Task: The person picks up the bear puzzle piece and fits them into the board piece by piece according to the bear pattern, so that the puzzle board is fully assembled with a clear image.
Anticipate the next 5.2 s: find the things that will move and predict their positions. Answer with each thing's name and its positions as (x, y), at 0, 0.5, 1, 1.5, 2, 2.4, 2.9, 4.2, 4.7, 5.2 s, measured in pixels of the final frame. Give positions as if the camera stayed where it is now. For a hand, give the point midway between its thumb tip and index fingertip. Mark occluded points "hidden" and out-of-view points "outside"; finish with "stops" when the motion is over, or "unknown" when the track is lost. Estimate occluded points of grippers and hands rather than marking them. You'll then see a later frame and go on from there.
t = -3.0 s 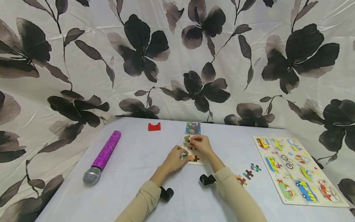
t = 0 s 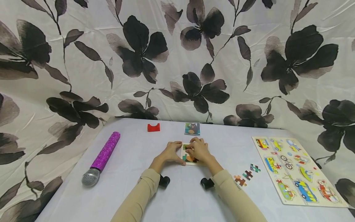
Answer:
teal jigsaw piece: (255, 168) (255, 168) (255, 168) (255, 168) (254, 168) (255, 168) (255, 168) (234, 150) (220, 141) (213, 140)
left hand: (179, 152) (179, 152) (179, 152) (179, 152) (182, 154) (183, 153) (186, 146) (180, 152) unknown
right hand: (180, 148) (183, 148) (195, 142) (240, 160) (247, 169) (248, 168) (248, 168) (228, 150) (215, 142) (207, 138)

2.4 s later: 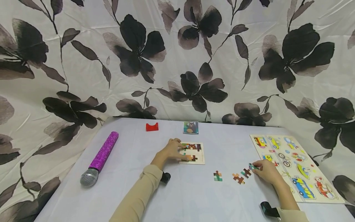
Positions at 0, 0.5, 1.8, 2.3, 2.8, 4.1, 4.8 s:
teal jigsaw piece: (253, 166) (253, 166) (232, 149) (218, 140) (211, 138) (199, 158) (198, 158)
right hand: (246, 167) (246, 166) (227, 148) (213, 140) (206, 137) (192, 156) (191, 159)

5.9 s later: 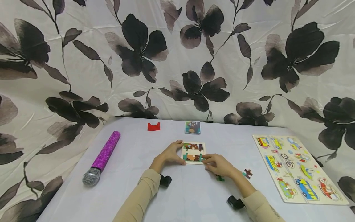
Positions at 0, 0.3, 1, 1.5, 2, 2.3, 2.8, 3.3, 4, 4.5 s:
dark brown and teal jigsaw piece: (247, 174) (247, 174) (247, 173) (243, 162) (229, 145) (221, 140) (212, 136) (210, 137) (205, 143) (207, 141)
right hand: (199, 162) (222, 159) (243, 173) (238, 161) (224, 146) (217, 140) (208, 136) (205, 135) (200, 138) (202, 137)

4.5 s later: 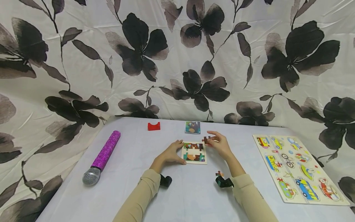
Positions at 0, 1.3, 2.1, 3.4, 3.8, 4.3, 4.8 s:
dark brown and teal jigsaw piece: (207, 141) (200, 149) stops
right hand: (202, 136) (196, 147) stops

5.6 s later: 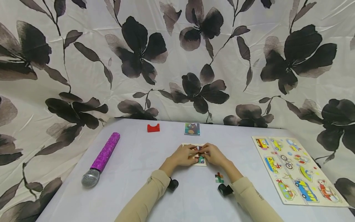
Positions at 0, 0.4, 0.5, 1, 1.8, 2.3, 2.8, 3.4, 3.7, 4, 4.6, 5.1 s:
right hand: (195, 153) (195, 154) (195, 154) (195, 153) (194, 154) (195, 152) (199, 147) (200, 143) (197, 147) (195, 150) stops

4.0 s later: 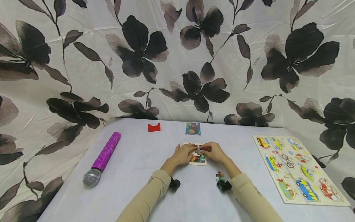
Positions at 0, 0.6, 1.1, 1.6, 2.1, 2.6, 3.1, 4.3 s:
green and orange jigsaw piece: (220, 176) (220, 176) (220, 176) (220, 176) (220, 176) (220, 176) (219, 160) (206, 136)
left hand: (191, 151) (191, 151) (191, 151) (191, 152) (191, 152) (191, 150) (186, 142) unknown
right hand: (195, 149) (196, 149) (195, 151) (196, 152) (203, 156) (215, 176) (214, 159) (200, 135)

